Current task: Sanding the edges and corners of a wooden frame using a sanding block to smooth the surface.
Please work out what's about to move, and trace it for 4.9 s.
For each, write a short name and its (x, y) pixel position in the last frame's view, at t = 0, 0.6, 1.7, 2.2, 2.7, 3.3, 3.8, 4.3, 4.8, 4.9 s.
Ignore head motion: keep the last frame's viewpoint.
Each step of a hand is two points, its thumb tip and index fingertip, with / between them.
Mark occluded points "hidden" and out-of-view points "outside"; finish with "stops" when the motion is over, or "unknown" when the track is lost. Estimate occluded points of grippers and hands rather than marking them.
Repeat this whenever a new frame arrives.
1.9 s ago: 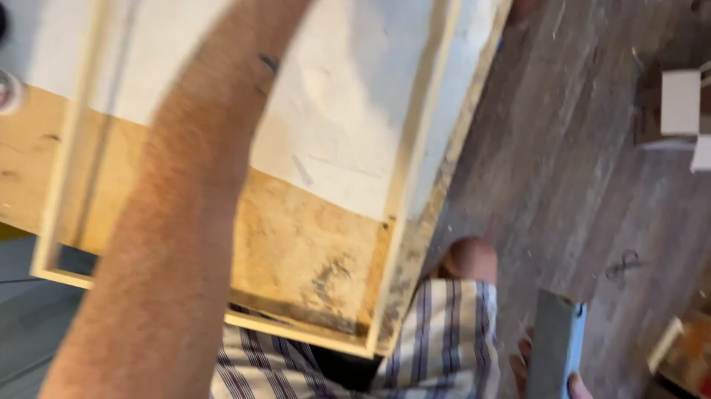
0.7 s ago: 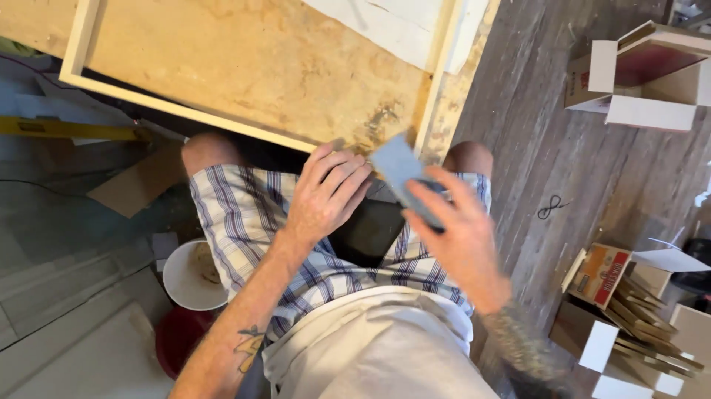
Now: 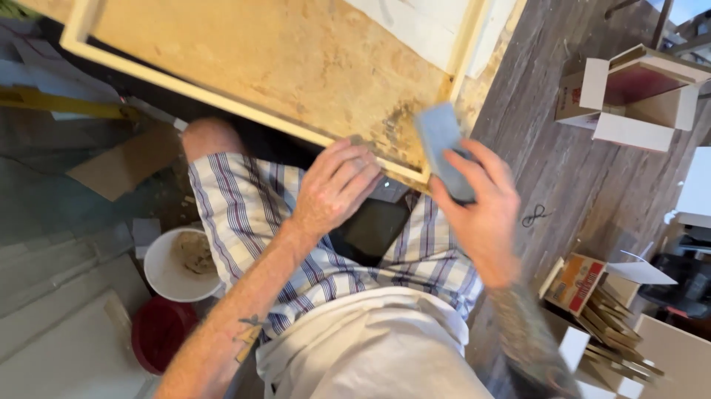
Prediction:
blue-gray sanding block: (453, 172) (439, 166) (456, 193) (420, 197) (433, 171) (438, 172) (451, 201) (426, 193) (462, 178) (427, 176)
right hand: (429, 180)/(437, 157) (420, 181)/(430, 160) (433, 190)/(442, 170) (411, 197)/(420, 177) (412, 176)/(425, 157) (417, 177)/(429, 159) (428, 198)/(435, 180) (413, 196)/(420, 176) (433, 178)/(443, 161) (411, 182)/(419, 165)

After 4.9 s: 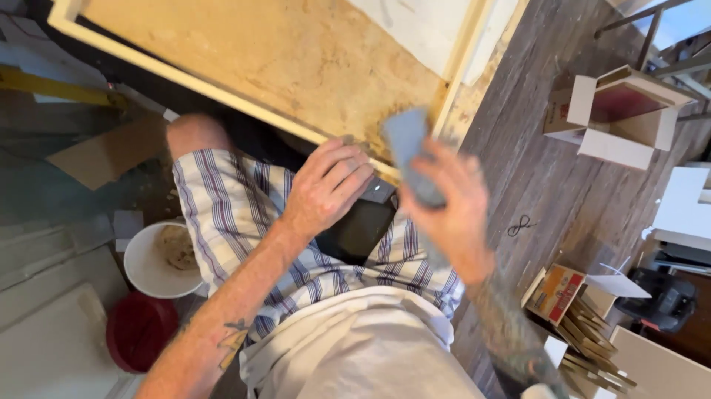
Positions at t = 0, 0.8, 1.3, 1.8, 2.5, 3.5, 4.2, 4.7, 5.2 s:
blue-gray sanding block: (422, 181) (451, 205) (415, 190) (461, 205) (457, 181) (443, 175) (422, 169) (445, 201) (416, 194)
right hand: (406, 186)/(415, 169) (427, 199)/(435, 180) (400, 194)/(409, 175) (434, 198)/(443, 181) (428, 181)/(440, 163) (418, 180)/(428, 163) (402, 176)/(416, 158) (420, 193)/(432, 175) (401, 195)/(412, 177)

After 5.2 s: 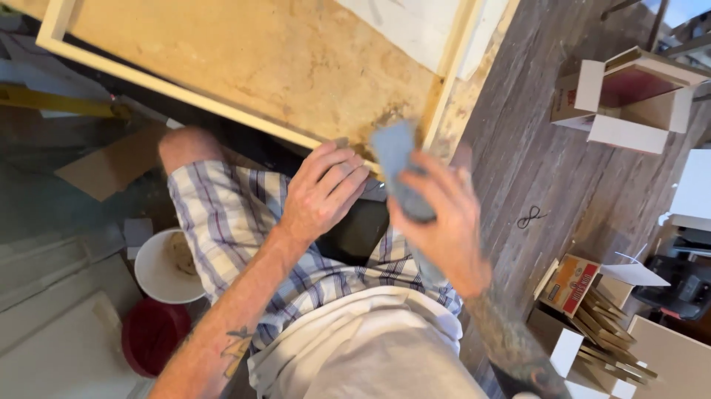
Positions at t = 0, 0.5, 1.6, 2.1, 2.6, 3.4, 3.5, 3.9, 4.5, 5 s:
rectangular wooden frame: (228, 113) (235, 119) (244, 120) (242, 116) (238, 116) (241, 115) (238, 120) (238, 120) (244, 115) (249, 111)
blue-gray sanding block: (411, 194) (450, 194) (429, 204) (454, 173) (441, 202) (430, 175) (416, 202) (441, 202) (430, 210) (435, 185)
right hand: (397, 196)/(405, 177) (421, 189)/(432, 172) (419, 208)/(420, 192) (430, 188)/(436, 171) (429, 207)/(429, 189) (407, 180)/(421, 165) (403, 197)/(413, 181) (418, 199)/(427, 181) (411, 212)/(419, 196) (416, 200)/(425, 184)

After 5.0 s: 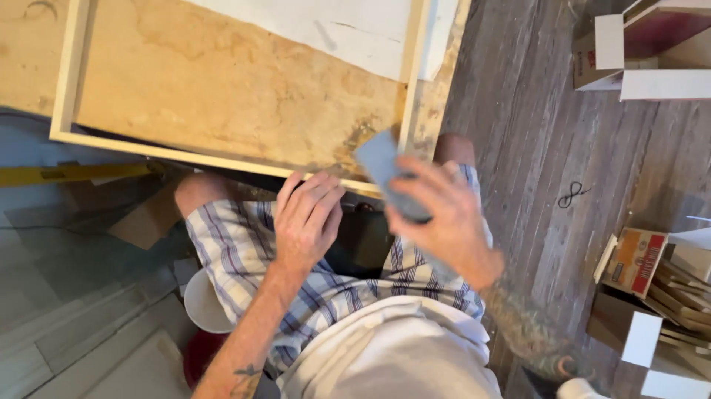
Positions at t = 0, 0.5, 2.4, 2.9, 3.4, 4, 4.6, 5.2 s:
rectangular wooden frame: (222, 162) (230, 171) (235, 173) (405, 131) (254, 147) (209, 140) (213, 154) (201, 154)
blue-gray sanding block: (407, 197) (520, 268) hidden hidden hidden (519, 281) (491, 240) (411, 193)
left hand: (337, 200)/(345, 192) (369, 223)/(361, 190) (426, 19)/(420, 8) (393, 143)/(408, 139) (249, 168)/(276, 145) (313, 186)/(356, 149) (385, 197)/(392, 180) (356, 184)/(348, 155)
right hand: (392, 214)/(395, 199) (509, 266)/(523, 247) unknown

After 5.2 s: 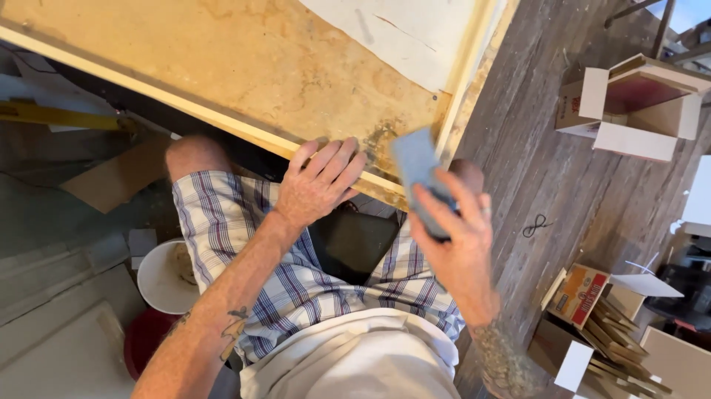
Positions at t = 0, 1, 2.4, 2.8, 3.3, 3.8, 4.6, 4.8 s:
blue-gray sanding block: (431, 199) (455, 222) (431, 204) (437, 224) (433, 196) (462, 206) (425, 218) (442, 192)
right hand: (417, 208)/(420, 184) (431, 226)/(432, 206) (420, 212)/(421, 192) (420, 229)/(418, 208) (419, 208)/(420, 188) (435, 211)/(436, 191) (411, 222)/(410, 204) (422, 203)/(426, 183)

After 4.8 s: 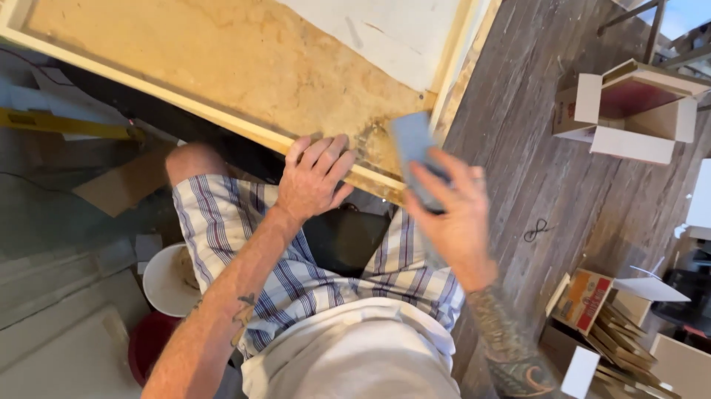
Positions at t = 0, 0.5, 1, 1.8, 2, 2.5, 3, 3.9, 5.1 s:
rectangular wooden frame: (211, 113) (206, 117) (207, 117) (209, 117) (206, 113) (217, 122) (232, 129) (229, 124) (215, 119)
blue-gray sanding block: (425, 183) (433, 210) (408, 190) (439, 195) (408, 210) (415, 188) (429, 220) (413, 211) (412, 209)
right hand: (409, 195)/(411, 174) (410, 212)/(408, 193) (398, 197)/(397, 177) (416, 203)/(415, 183) (394, 215)/(391, 195) (398, 200)/(400, 177) (407, 225)/(405, 200) (399, 222)/(396, 199) (404, 214)/(399, 197)

